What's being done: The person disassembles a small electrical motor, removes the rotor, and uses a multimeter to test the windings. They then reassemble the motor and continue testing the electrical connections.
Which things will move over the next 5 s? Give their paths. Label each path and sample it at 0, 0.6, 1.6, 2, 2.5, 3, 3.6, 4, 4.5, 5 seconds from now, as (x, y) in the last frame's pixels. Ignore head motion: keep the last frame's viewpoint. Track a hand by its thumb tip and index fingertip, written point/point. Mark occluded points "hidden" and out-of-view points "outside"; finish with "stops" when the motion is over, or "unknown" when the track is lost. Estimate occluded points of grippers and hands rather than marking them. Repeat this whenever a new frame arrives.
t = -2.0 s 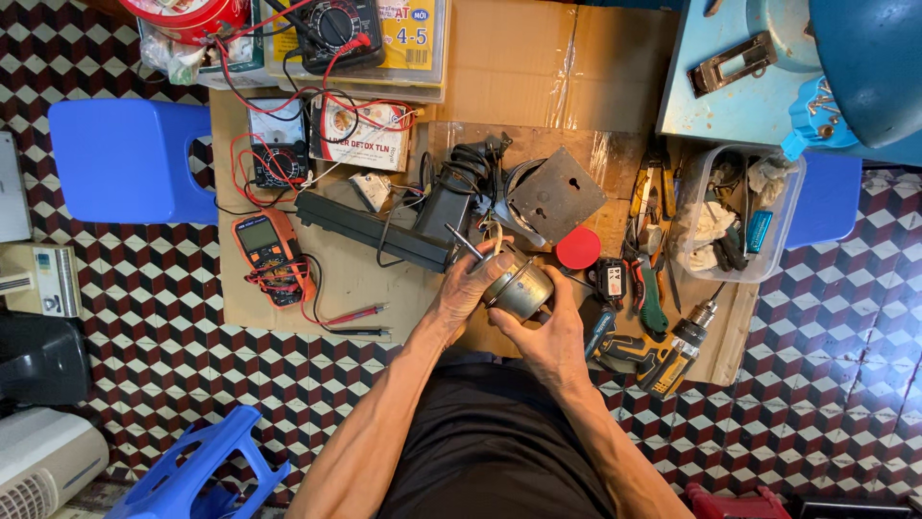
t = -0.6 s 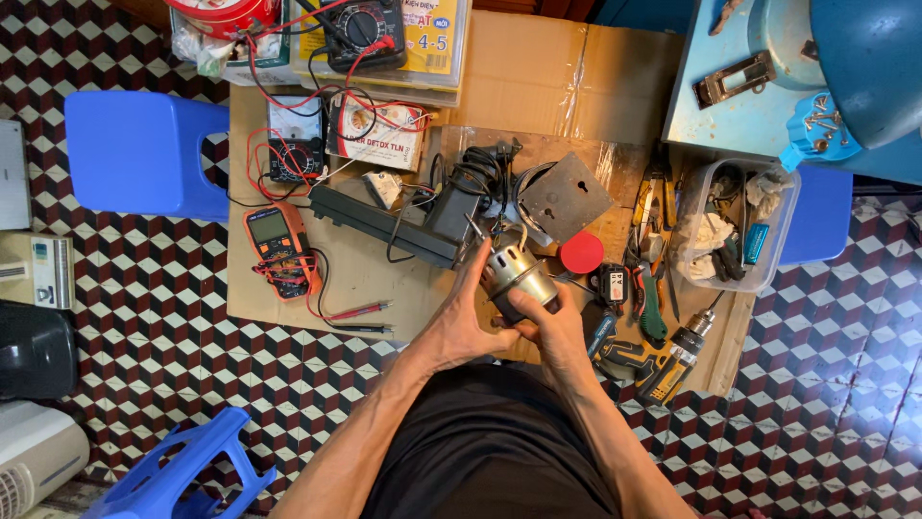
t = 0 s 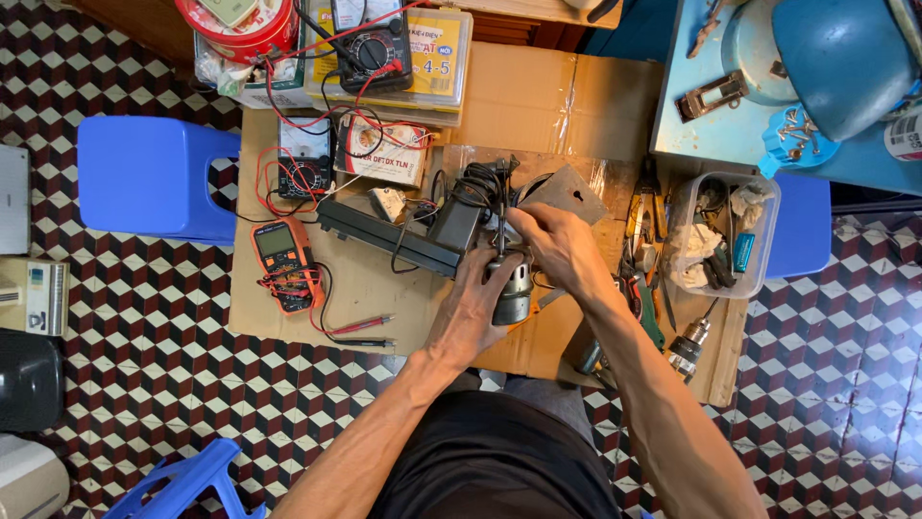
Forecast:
small metal electric motor with shaft: (510, 291) (519, 296) (523, 306) (500, 273) (509, 271) (527, 255) (494, 225) (541, 193) (543, 182) (568, 191)
left hand: (517, 320)/(519, 256) (520, 328)/(527, 261) (529, 334)/(525, 265) (516, 310)/(488, 235) (523, 308)/(494, 228) (547, 285)/(500, 216) (531, 242)/(452, 203) (578, 206)/(501, 179) (574, 197)/(508, 164) (514, 213)/(528, 190)
right hand: (523, 220)/(524, 222) (501, 209)/(512, 224) (494, 217)/(510, 230) (630, 229)/(624, 226) (561, 266)/(551, 253) (533, 268)/(537, 253) (560, 212)/(581, 195) (607, 211)/(596, 195) (590, 195)/(580, 179) (534, 221)/(605, 175)

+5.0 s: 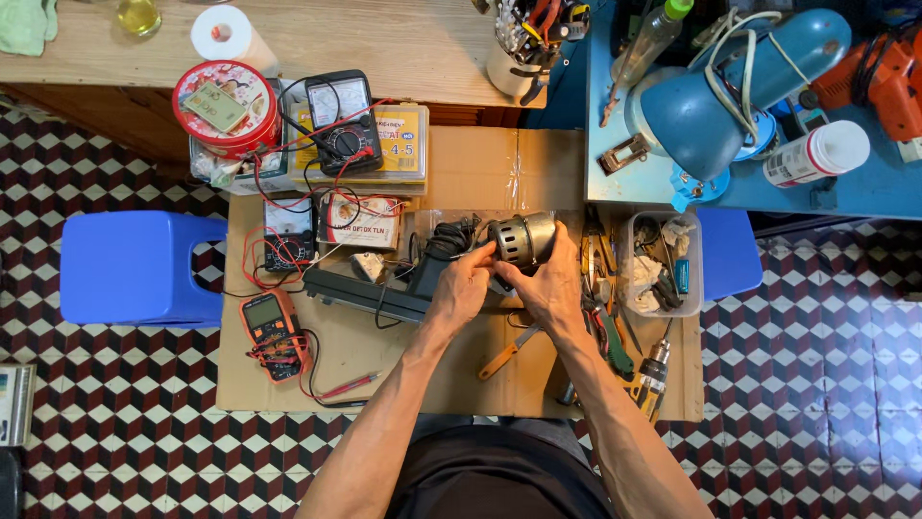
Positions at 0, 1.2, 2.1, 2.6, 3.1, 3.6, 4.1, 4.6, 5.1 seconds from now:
small metal electric motor with shaft: (524, 239) (512, 261) (513, 265) (512, 266) (512, 265) (510, 266) (511, 265) (515, 258) (513, 255)
left hand: (480, 263)/(491, 242) (470, 310)/(466, 315) (468, 315)/(465, 319) (464, 317)/(461, 319) (463, 317)/(462, 318) (462, 315)/(461, 318) (459, 314)/(458, 316) (446, 270)/(450, 276) (445, 261)/(447, 269)
right hand: (499, 268)/(552, 223) (501, 294)/(545, 235) (503, 295)/(547, 237) (499, 297)/(545, 239) (501, 295)/(545, 240) (497, 295)/(544, 241) (496, 295)/(545, 240) (485, 281)/(555, 244) (480, 276)/(551, 242)

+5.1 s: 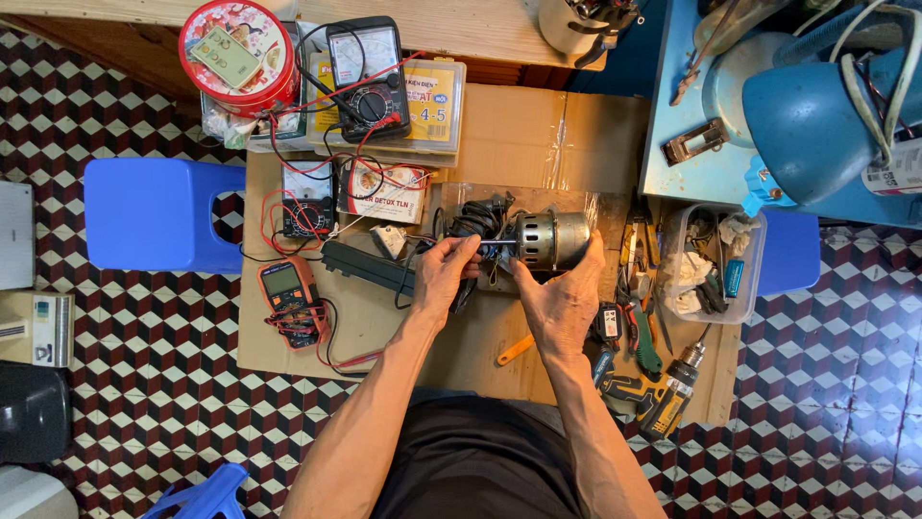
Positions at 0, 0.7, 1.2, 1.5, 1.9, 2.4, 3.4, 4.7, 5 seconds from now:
small metal electric motor with shaft: (552, 241) (549, 239) (544, 247) (541, 249) (538, 252) (536, 257) (533, 258) (539, 254) (540, 252)
left hand: (475, 239)/(476, 246) (475, 237)/(477, 246) (471, 246)/(472, 251) (467, 252)/(468, 258) (465, 251)/(468, 258) (460, 258)/(460, 261) (460, 261)/(460, 263) (466, 250)/(467, 256) (468, 248)/(468, 252)
right hand: (513, 264)/(600, 232) (510, 262)/(597, 230) (511, 275)/(591, 246) (508, 277)/(584, 254) (506, 279)/(582, 256) (504, 284)/(583, 264) (502, 287)/(580, 268) (505, 281)/(579, 259) (505, 279)/(579, 257)

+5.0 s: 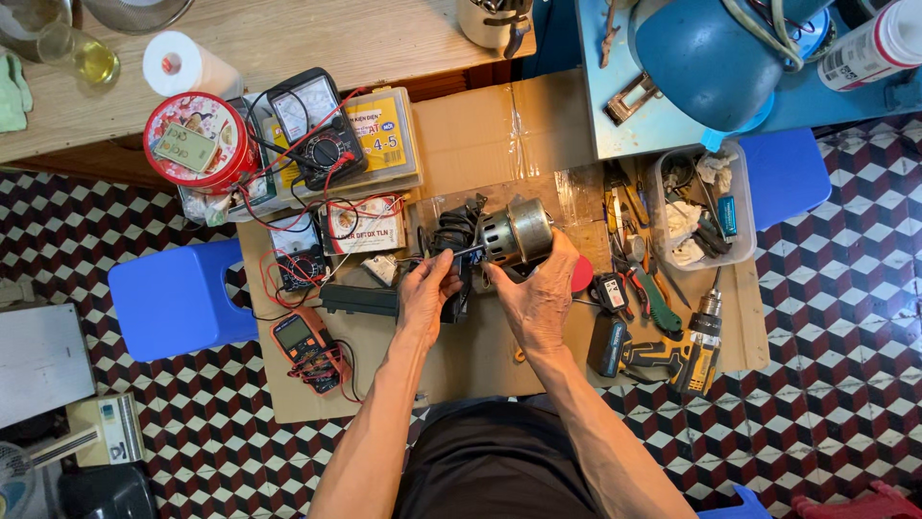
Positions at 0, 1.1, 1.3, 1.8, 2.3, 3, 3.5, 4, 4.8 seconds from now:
left hand: (447, 250)/(450, 254) (451, 252)/(456, 259) (455, 261)/(453, 249) (453, 251)/(455, 262) (454, 259)/(455, 270) (437, 250)/(452, 280) (438, 257)/(447, 286) (435, 252)/(451, 291) (441, 256)/(447, 271)

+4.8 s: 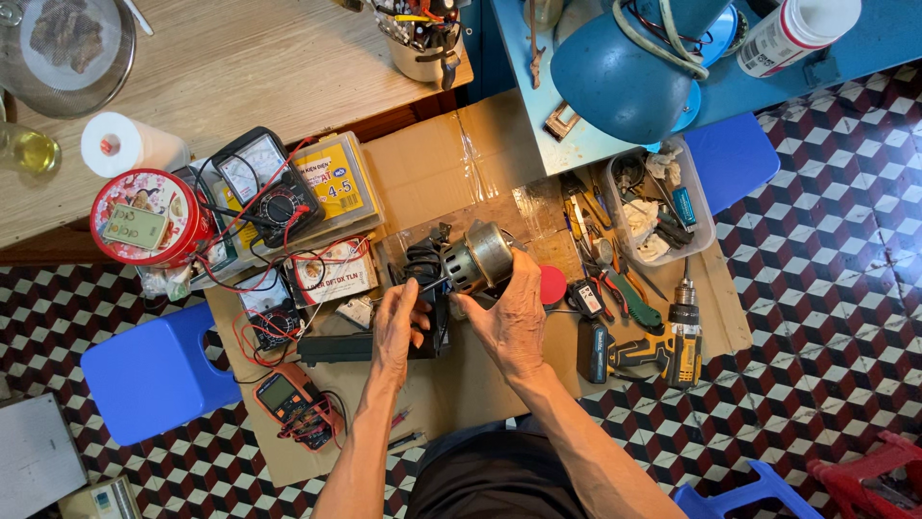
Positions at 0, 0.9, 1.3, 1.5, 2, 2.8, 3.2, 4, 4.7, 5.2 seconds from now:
small metal electric motor with shaft: (478, 258) (459, 253) stops
left hand: (410, 284)/(420, 297) (416, 283)/(427, 287) (418, 280)/(429, 284) (417, 280)/(429, 284) (420, 279)/(431, 283) (420, 277)/(432, 283) (421, 276)/(434, 282) (421, 277)/(433, 283) (423, 278)/(434, 284) (409, 277)/(407, 268)
right hand: (455, 300)/(512, 248) (455, 288)/(504, 239) (458, 286)/(509, 238) (460, 286)/(512, 238) (459, 284)/(513, 236) (459, 282)/(512, 235) (460, 281)/(509, 235) (461, 281)/(510, 236) (463, 284)/(519, 237) (525, 264)/(567, 220)

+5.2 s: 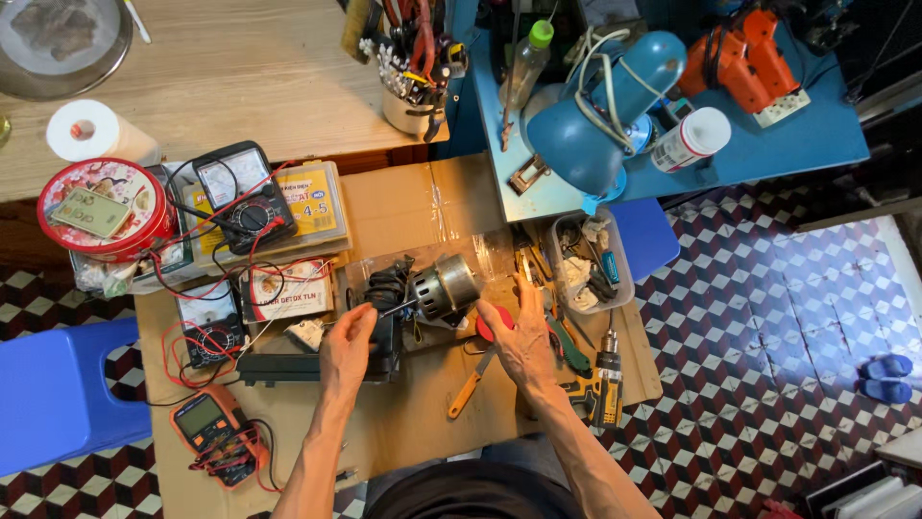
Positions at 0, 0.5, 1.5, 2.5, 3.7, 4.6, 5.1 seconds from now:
small metal electric motor with shaft: (444, 287) (444, 287) (444, 287) (412, 287) (398, 304) (401, 300) (404, 298)
left hand: (371, 310)/(367, 303) (427, 309)/(456, 285) (378, 328)/(382, 320) (387, 291)/(409, 283) (377, 290)/(388, 299) (382, 280)/(379, 289) (380, 276)/(380, 290)
right hand: (482, 305)/(519, 273) (547, 270)/(539, 268) (441, 301)/(457, 239) (448, 315)/(438, 253) (407, 345)/(427, 286) (413, 342)/(426, 279) (415, 337)/(430, 286)

